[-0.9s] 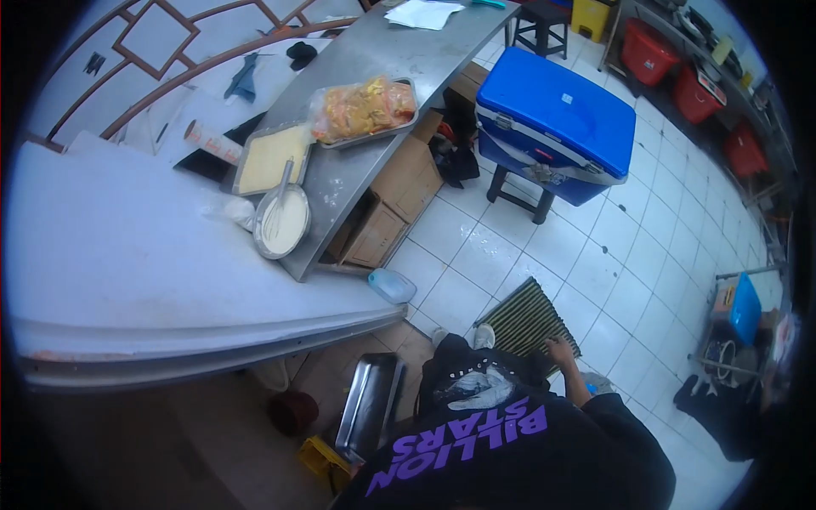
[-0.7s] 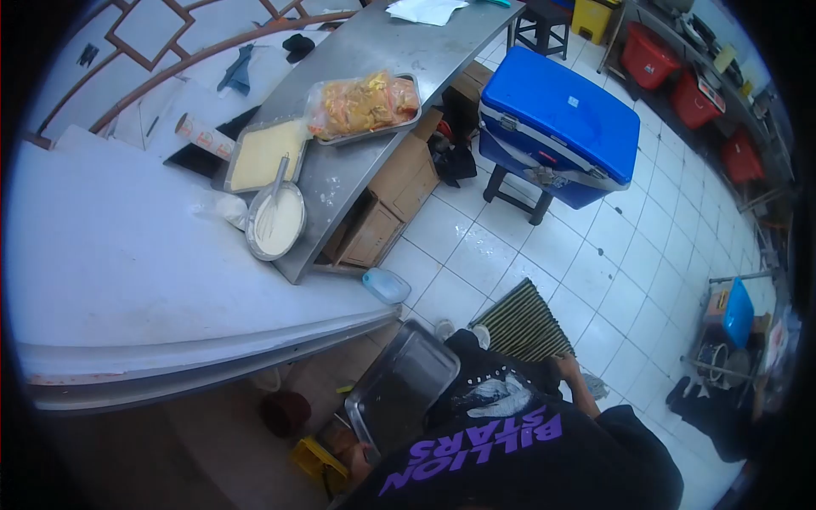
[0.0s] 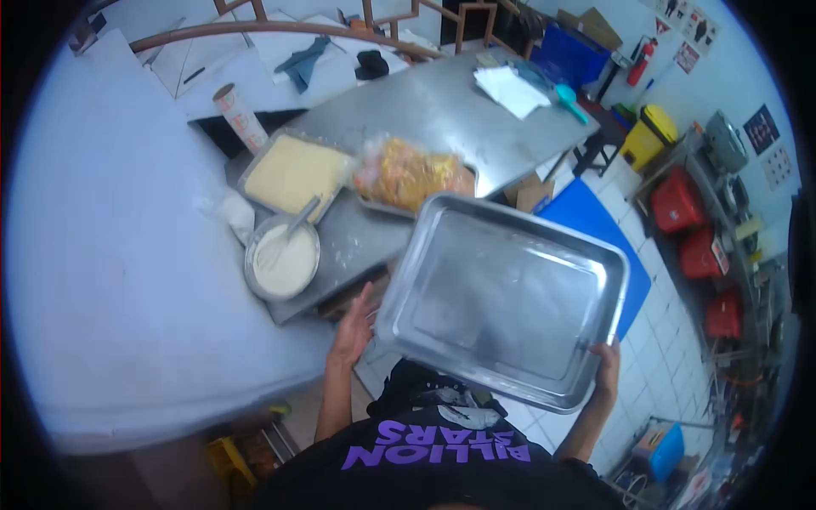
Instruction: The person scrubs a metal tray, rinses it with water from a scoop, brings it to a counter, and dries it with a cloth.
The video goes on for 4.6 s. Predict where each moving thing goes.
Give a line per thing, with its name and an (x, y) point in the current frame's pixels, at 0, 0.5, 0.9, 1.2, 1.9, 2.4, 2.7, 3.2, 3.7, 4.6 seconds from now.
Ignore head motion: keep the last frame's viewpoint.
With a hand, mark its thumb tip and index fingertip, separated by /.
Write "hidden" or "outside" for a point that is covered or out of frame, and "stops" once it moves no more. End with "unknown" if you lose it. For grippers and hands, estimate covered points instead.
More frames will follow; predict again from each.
empty rectangular metal tray: (502, 301) (499, 139) (450, 153) (443, 162) (443, 162) (447, 160) (453, 166) (461, 167) (463, 170) (461, 178)
dark teal cloth: (529, 76) (529, 76) (529, 76) (529, 76) (529, 33) (458, 74) (442, 103) (426, 120) (474, 136) (495, 153)
tray with bag of marinated chicken: (413, 177) (416, 189) (409, 200) (401, 202) (391, 205) (415, 162) stops
left hand: (358, 299)/(373, 289) (398, 198)/(399, 212) (384, 204)/(386, 208) (368, 201)/(371, 204) (353, 198)/(349, 213) (401, 91)/(394, 91) (405, 98)/(403, 104) (410, 105)/(402, 110) (412, 110)/(404, 112) (417, 113)/(405, 115)
right hand: (600, 343)/(603, 320) (547, 157)/(559, 153) (498, 164)/(506, 159) (541, 89)/(543, 89) (542, 41)/(548, 34) (459, 65)/(460, 52) (426, 102)/(435, 91) (410, 130)/(403, 124) (472, 145)/(468, 145) (487, 166)/(488, 169)

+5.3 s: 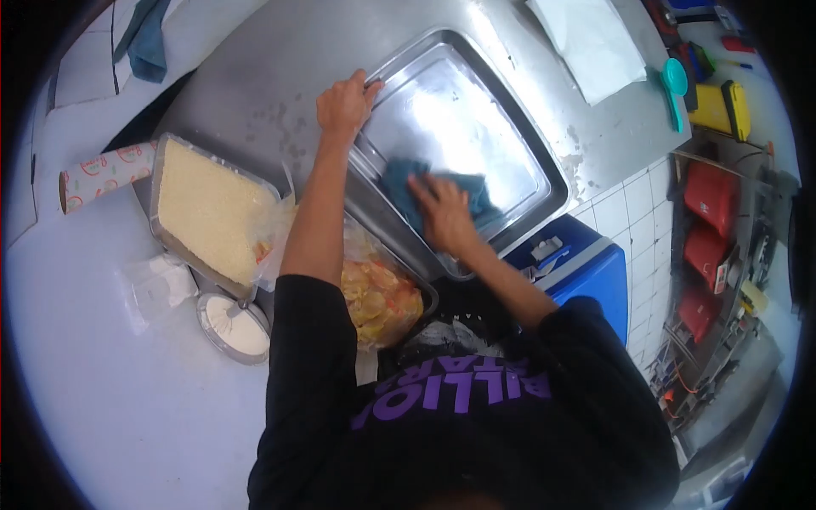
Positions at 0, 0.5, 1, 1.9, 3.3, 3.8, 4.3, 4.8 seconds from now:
empty rectangular metal tray: (455, 150) (459, 148) (465, 143) (469, 100) (465, 118) (405, 103) (340, 97) (340, 97)
dark teal cloth: (436, 196) (537, 260) (477, 209) (398, 98) (456, 99) (504, 149) outside hidden
left hand: (385, 85)/(358, 87) (383, 86)/(359, 87) (381, 88)/(359, 95) (357, 128)/(365, 135) (392, 184)/(399, 191) (368, 192)/(380, 193) (656, 355)/(684, 259) unknown
right hand: (432, 212)/(428, 177) (515, 257)/(515, 255) (497, 179)/(476, 175) (377, 82)/(379, 74) (421, 107)/(412, 91) (550, 132)/(536, 111) outside (375, 234)/(368, 207)

